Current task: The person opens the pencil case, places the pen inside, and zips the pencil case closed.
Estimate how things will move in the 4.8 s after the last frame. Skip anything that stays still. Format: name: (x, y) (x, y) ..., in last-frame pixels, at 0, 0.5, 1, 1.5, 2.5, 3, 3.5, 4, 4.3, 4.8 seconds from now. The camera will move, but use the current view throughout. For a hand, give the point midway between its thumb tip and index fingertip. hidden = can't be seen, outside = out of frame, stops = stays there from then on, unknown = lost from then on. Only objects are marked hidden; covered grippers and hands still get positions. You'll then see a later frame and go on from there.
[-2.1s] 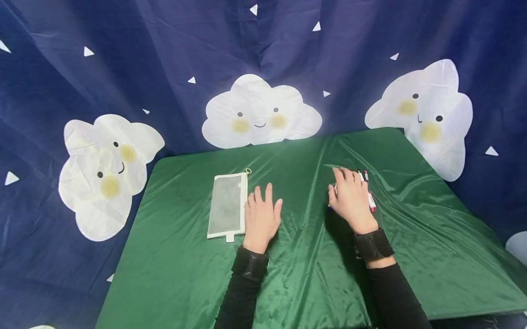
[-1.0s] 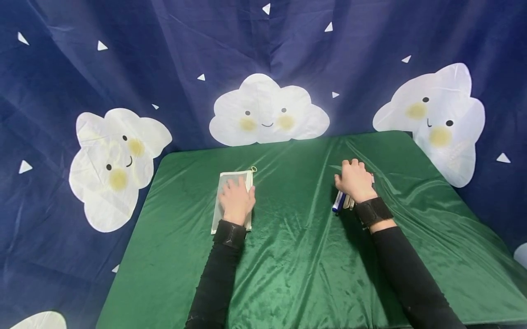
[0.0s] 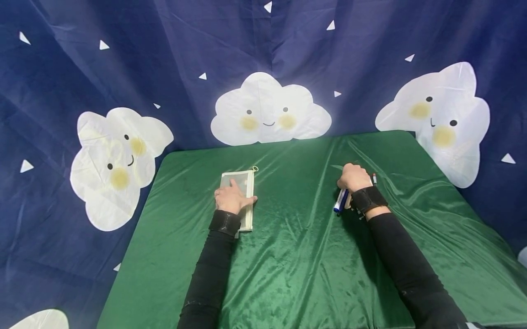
white marker with blue cap: (340, 199) (340, 197) (337, 194) (341, 178) (307, 155) (291, 158) (275, 169) (260, 178) (250, 186) (245, 190)
right hand: (345, 182) (343, 184) (340, 188) (343, 173) (310, 152) (295, 149) (278, 156) (263, 167) (251, 177) (239, 186)

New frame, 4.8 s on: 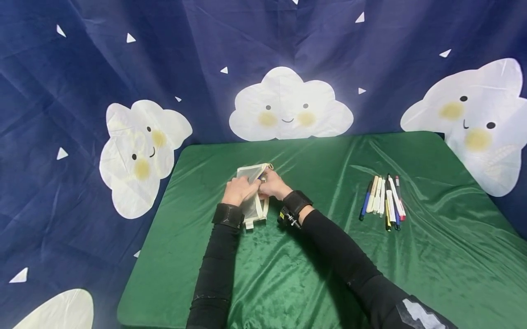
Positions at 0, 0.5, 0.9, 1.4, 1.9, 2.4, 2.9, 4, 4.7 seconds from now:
right hand: (256, 182) (249, 183) (247, 189) (241, 192) (242, 190) (245, 191) (247, 193) (278, 176) (327, 170)

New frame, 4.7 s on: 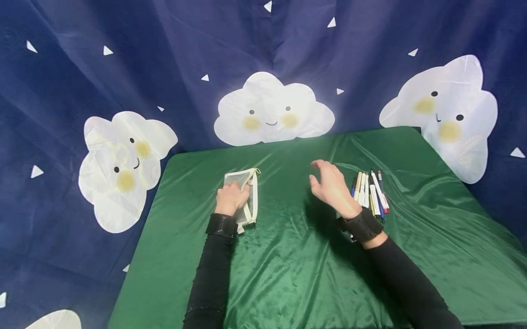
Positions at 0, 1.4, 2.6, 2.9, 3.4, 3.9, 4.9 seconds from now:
black and blue pen: (353, 187) hidden hidden hidden hidden (314, 144) (269, 170)
right hand: (311, 169) (346, 191) (357, 152) (355, 140) (341, 133) (321, 133) (274, 160)

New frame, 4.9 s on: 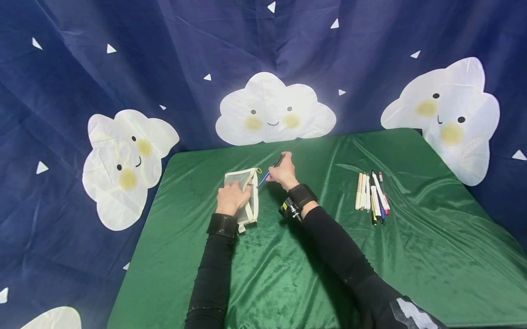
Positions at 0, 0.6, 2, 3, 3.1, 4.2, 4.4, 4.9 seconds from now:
black and blue pen: (271, 170) (255, 180) hidden hidden hidden hidden hidden hidden
right hand: (276, 160) (256, 177) (240, 194) unknown

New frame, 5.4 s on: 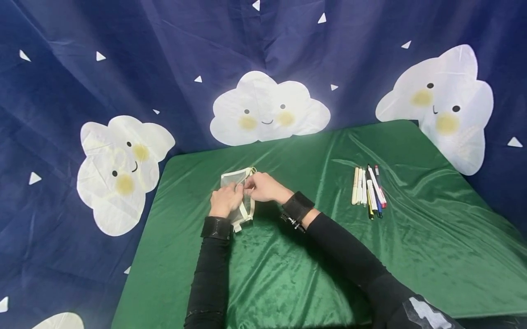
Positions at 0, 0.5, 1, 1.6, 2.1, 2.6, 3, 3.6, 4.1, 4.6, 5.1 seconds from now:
cream pen: (355, 186) (355, 186) (355, 186) (355, 186) hidden hidden hidden hidden hidden (345, 162) (335, 150)
right hand: (245, 192) (249, 173) (278, 159) (320, 157) (342, 166) (351, 180) (353, 175) (354, 167) (356, 156) (349, 146) (340, 133)

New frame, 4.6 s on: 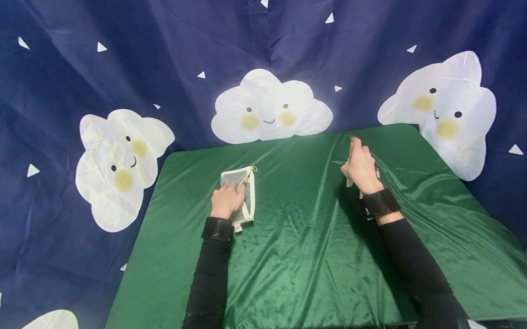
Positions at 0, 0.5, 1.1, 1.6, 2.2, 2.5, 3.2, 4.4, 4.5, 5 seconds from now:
cream pen: (350, 164) (341, 152) (326, 143) (311, 147) (290, 154) (281, 161) (263, 173) (248, 184) (247, 186) hidden
right hand: (353, 148) (344, 135) (325, 127) (311, 131) (294, 141) (287, 149) (268, 161) (242, 181) (241, 183) (239, 186)

